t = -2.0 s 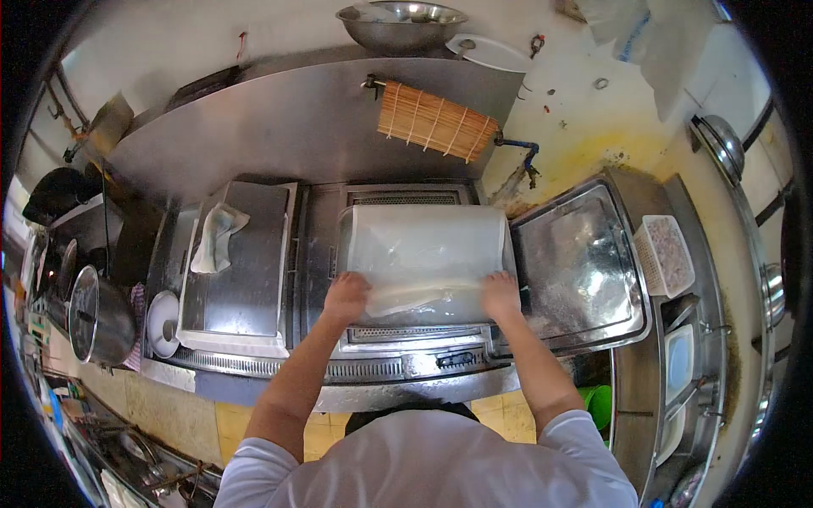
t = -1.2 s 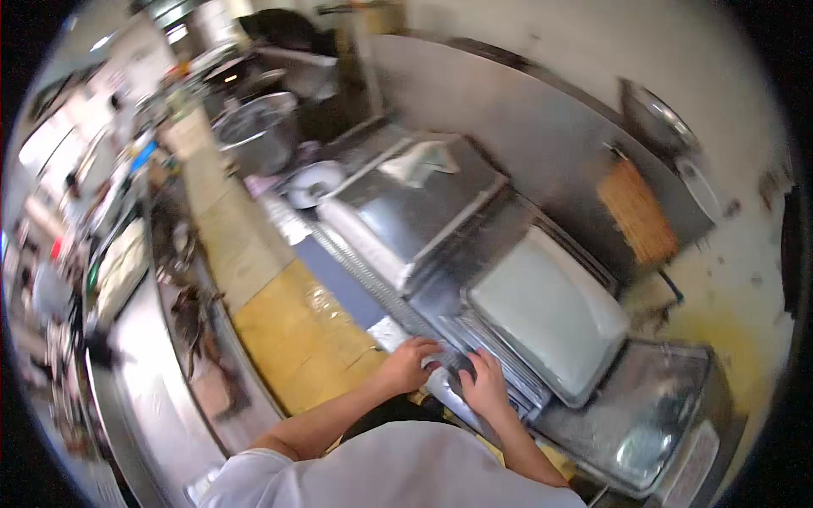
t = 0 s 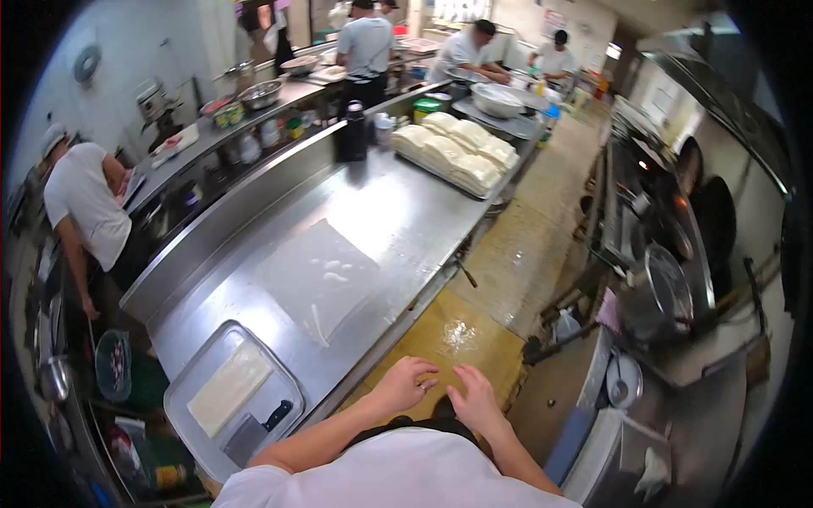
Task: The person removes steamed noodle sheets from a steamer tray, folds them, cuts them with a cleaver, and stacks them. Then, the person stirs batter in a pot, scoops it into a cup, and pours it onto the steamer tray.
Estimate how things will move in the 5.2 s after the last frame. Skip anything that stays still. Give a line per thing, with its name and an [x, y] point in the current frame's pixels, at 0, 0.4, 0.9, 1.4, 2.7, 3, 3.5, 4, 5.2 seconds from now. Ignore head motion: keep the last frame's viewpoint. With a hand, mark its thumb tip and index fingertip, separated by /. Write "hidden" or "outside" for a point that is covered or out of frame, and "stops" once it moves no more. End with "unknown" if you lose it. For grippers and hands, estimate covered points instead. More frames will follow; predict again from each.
translucent steamed noodle sheet: [318, 278] [318, 278] [318, 278] [326, 287] [323, 285] [319, 281] [324, 286] [323, 285] [333, 297]
left hand: [436, 383]/[436, 371] [415, 318]/[411, 311] [323, 291]/[318, 292] [254, 268]/[251, 272] [267, 264]/[260, 269] [264, 258]/[259, 262] [259, 259]/[256, 264] [262, 262]/[258, 265] [259, 298]/[255, 297]
right hand: [450, 389]/[457, 370] [436, 312]/[432, 295] [398, 267]/[389, 256] [350, 268]/[344, 257] [331, 245]/[326, 237] [280, 235]/[274, 231] [313, 227]/[313, 230] [321, 216]/[323, 218] [307, 282]/[305, 261]

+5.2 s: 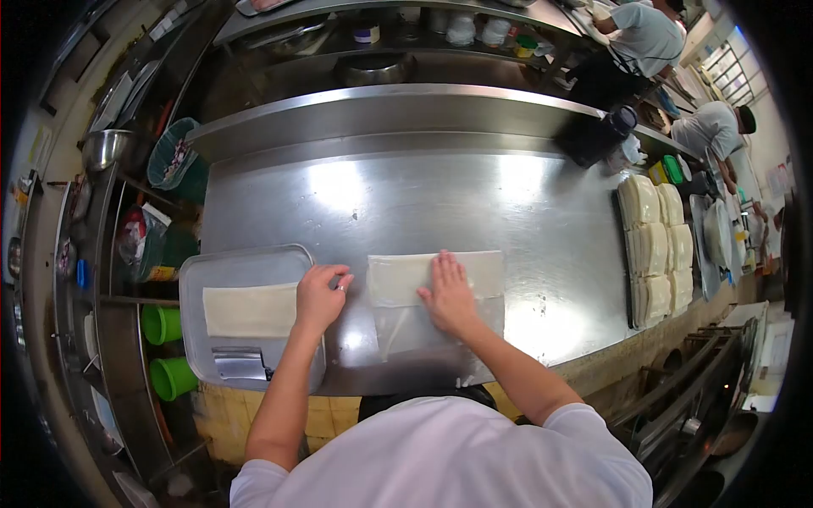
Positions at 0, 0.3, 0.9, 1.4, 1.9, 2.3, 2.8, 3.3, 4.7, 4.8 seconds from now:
translucent steamed noodle sheet: [434, 300] [432, 292] [427, 294] [428, 293] [431, 295] [436, 297] [446, 320] [447, 352] [496, 369] [537, 394]
left hand: [349, 279]/[345, 272] [363, 257]/[362, 248] [385, 274]/[376, 269] [393, 268]/[386, 263] [387, 261]/[379, 257] [389, 265]/[380, 260] [380, 296]/[373, 293] [367, 369]/[370, 364] [439, 338]/[427, 335] [493, 352]/[481, 350]
right hand: [420, 289]/[439, 258] [361, 293]/[369, 263] [430, 264]/[434, 246] [408, 252]/[401, 237] [476, 263]/[469, 262] [497, 265]/[494, 265] [516, 294]/[515, 292] [504, 359]/[500, 353] [507, 387]/[507, 379] [516, 386]/[516, 378]

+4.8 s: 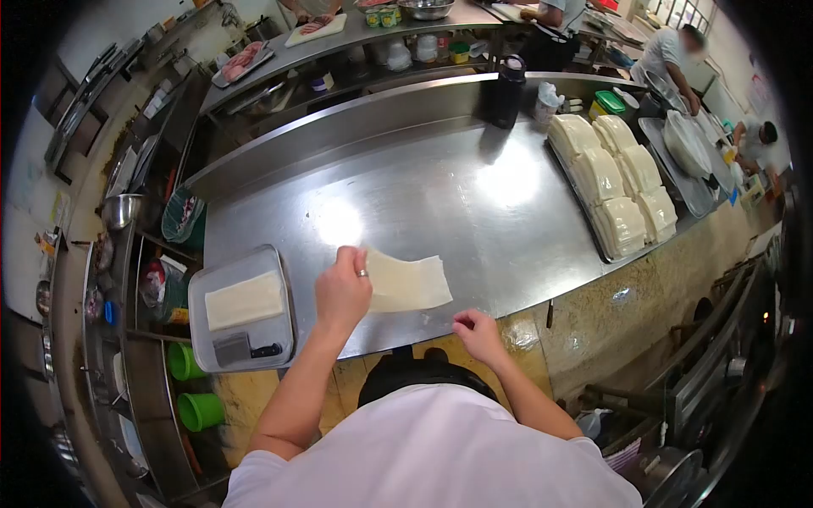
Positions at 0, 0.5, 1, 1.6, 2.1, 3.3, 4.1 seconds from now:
translucent steamed noodle sheet: [405, 282] [432, 274] [286, 318] [235, 303] stops
black-handled cleaver: [241, 349] [241, 349] [241, 349] [241, 349] [241, 349] [235, 348] [222, 307]
left hand: [363, 254]/[357, 257] [412, 223]/[399, 229] [225, 301]/[227, 307] [192, 298]/[195, 302] [193, 294]/[196, 296] [195, 331]/[189, 326] [173, 298]/[178, 298]
right hand: [455, 326]/[457, 320] [464, 295]/[457, 280] [325, 308]/[322, 305] [258, 290]/[258, 287] [251, 287]/[252, 283] [257, 357]/[253, 349] [221, 326]/[225, 340]

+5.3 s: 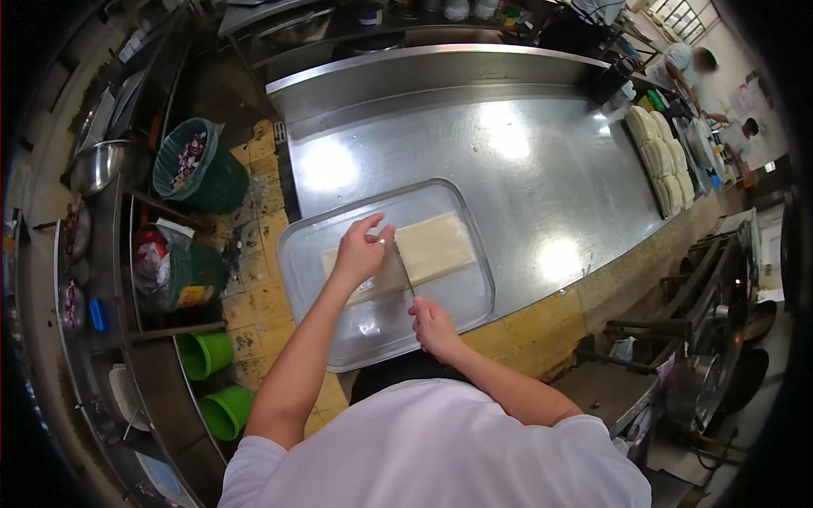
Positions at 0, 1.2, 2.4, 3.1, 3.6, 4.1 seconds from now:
black-handled cleaver: [405, 269] [396, 326] stops
square folded noodle piece: hidden [430, 249] [431, 247] [451, 284] [477, 302] [486, 319]
left hand: [390, 228]/[382, 217] [308, 247]/[307, 240] [395, 293]/[390, 284] [368, 250]/[352, 243] [369, 265]/[357, 252] [373, 271]/[367, 265]
right hand: [415, 299]/[409, 313] [440, 334]/[433, 320] [432, 249]/[430, 240] [465, 281]/[447, 275] [493, 306]/[473, 291] [502, 324]/[484, 306]

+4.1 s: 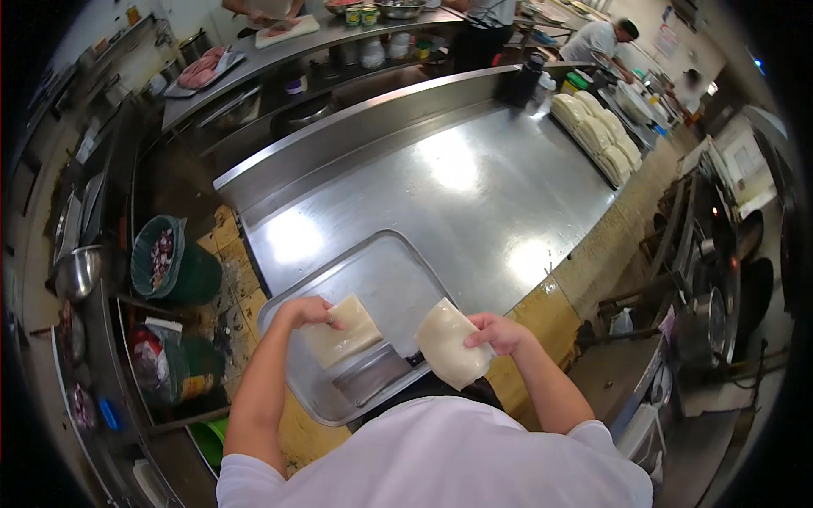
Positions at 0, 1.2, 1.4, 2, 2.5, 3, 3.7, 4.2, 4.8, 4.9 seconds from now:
square folded noodle piece: [453, 344] [603, 322] [631, 317] [666, 255] [667, 191] [647, 145] [626, 148] stops
square folded noodle piece: [342, 331] [545, 298] [595, 292] [643, 233] [643, 179] [633, 159] [633, 163] [632, 162] [616, 161] [616, 161]
left hand: [344, 328]/[339, 325] [555, 294]/[549, 290] [607, 286]/[601, 285] [651, 226]/[648, 229] [649, 172]/[645, 173] [640, 152]/[634, 153] [640, 155]/[634, 156] [638, 154]/[633, 155] [628, 157]/[620, 157] [628, 158]/[619, 158]
right hand: [467, 344]/[448, 333] [622, 323]/[608, 312] [647, 317]/[636, 307] [678, 254]/[671, 248] [678, 189]/[669, 186] [657, 141]/[648, 138] [646, 148]/[644, 145] [642, 152]/[635, 152] [627, 154]/[622, 153] [628, 158]/[623, 155]

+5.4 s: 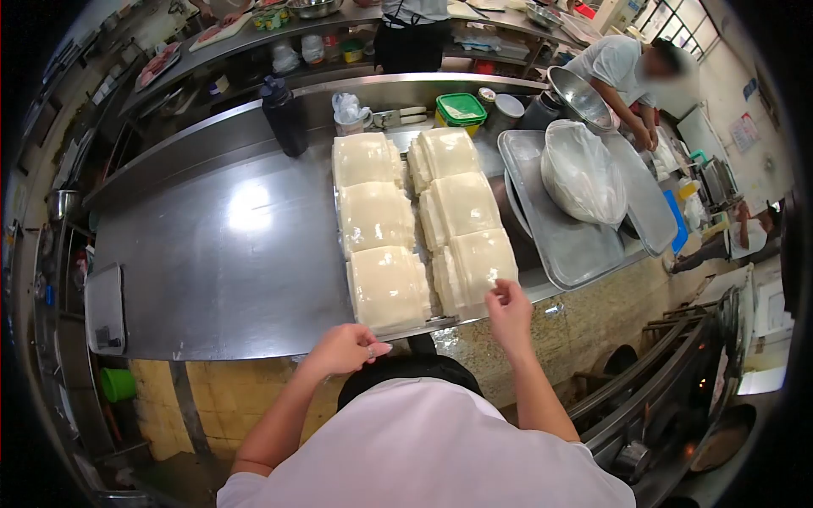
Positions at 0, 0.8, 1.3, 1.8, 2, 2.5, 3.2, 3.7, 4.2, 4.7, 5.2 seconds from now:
left hand: [386, 349]/[372, 350] [448, 318]/[445, 319] [344, 370]/[346, 368] [227, 442]/[231, 438] [212, 458]/[217, 455] [175, 462]/[180, 459] outside outside outside outside outside
right hand: [489, 295]/[496, 283] [465, 296]/[461, 282] [357, 360]/[352, 345] [229, 448]/[224, 437] [209, 457]/[204, 448] [157, 449]/[156, 446] outside outside outside outside outside

